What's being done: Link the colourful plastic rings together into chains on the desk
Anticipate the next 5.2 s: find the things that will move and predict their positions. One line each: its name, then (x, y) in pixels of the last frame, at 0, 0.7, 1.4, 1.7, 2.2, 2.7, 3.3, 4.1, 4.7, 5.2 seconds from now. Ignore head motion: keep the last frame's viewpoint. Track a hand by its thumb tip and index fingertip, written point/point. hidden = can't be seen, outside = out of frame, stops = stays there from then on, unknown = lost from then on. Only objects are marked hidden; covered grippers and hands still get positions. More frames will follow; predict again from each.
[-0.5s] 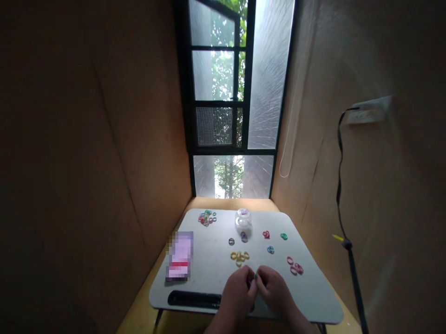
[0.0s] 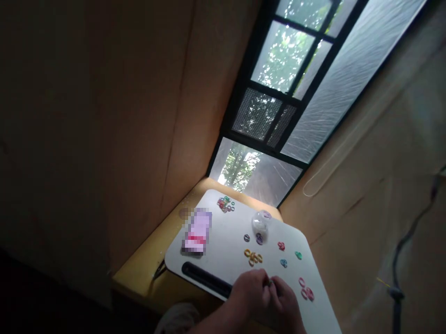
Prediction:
left hand: (265, 289)/(268, 288) (264, 284)/(268, 283) (267, 281)/(270, 285) (269, 282)/(271, 286) (271, 284)/(272, 287) stops
right hand: (268, 282)/(271, 296) (267, 281)/(269, 295) (272, 283)/(274, 294) (273, 284)/(274, 294) (273, 285)/(274, 295) stops

